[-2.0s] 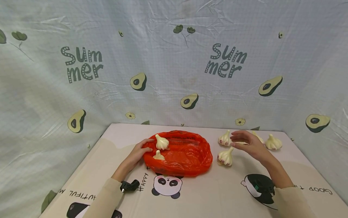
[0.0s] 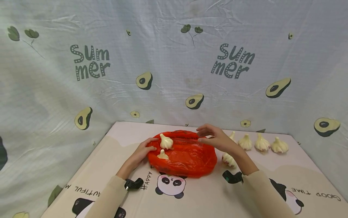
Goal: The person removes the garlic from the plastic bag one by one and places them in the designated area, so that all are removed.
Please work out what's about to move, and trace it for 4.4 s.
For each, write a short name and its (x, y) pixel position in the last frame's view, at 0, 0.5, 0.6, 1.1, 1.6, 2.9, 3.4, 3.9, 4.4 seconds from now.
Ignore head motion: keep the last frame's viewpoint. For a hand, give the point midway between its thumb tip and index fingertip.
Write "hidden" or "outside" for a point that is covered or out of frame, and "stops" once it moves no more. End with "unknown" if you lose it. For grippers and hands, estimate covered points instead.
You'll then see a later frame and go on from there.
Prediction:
white garlic bulb: (166, 143) (166, 143) (166, 143) (166, 143) (166, 142) (169, 142) (174, 141) (179, 144) (186, 147)
right hand: (196, 136) (182, 133) (179, 134) (169, 138) (164, 140) (165, 141) (170, 140) (176, 143) (183, 146)

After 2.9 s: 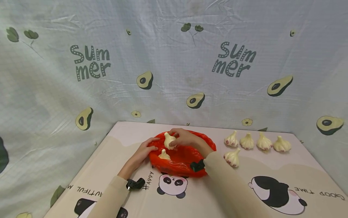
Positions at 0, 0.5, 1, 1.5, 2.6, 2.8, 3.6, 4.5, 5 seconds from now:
white garlic bulb: (170, 142) (175, 141) (181, 143) (187, 146) (205, 147) (207, 146) (223, 141) (240, 137) (249, 139)
right hand: (166, 141) (171, 140) (177, 142) (184, 145) (201, 146) (204, 145) (220, 141) (238, 136) (247, 137)

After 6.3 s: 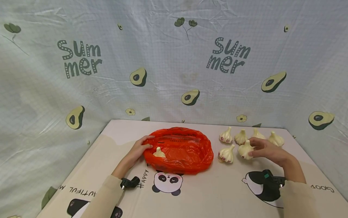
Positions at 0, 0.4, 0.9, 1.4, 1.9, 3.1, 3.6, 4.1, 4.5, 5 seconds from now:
right hand: (245, 149) (243, 151) (244, 149) (242, 150) (243, 149) (244, 140) (241, 134) (233, 134) (227, 133) (221, 135)

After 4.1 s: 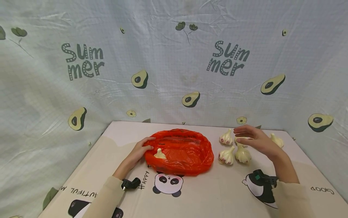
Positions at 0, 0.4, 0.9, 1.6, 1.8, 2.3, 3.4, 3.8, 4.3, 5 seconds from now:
right hand: (233, 135) (227, 134) (221, 136) (213, 139) (210, 140) (202, 143) (181, 145) (173, 145) (165, 148) (157, 154)

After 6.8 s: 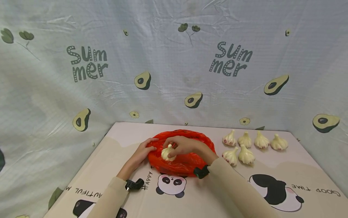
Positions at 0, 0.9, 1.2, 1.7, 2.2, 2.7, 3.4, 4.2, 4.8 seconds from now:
white garlic bulb: (169, 154) (176, 151) (179, 150) (185, 151) (192, 150) (197, 148) (212, 143) (228, 138) (243, 136)
right hand: (163, 153) (172, 149) (176, 149) (182, 149) (188, 149) (193, 147) (207, 142) (225, 137) (240, 135)

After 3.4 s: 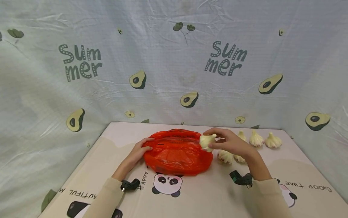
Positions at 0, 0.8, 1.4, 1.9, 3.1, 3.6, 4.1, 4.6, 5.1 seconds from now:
white garlic bulb: (207, 142) (224, 137) (238, 135) (251, 138) (259, 154) stops
right hand: (203, 141) (221, 136) (235, 134) (248, 136) (256, 151) (258, 150) stops

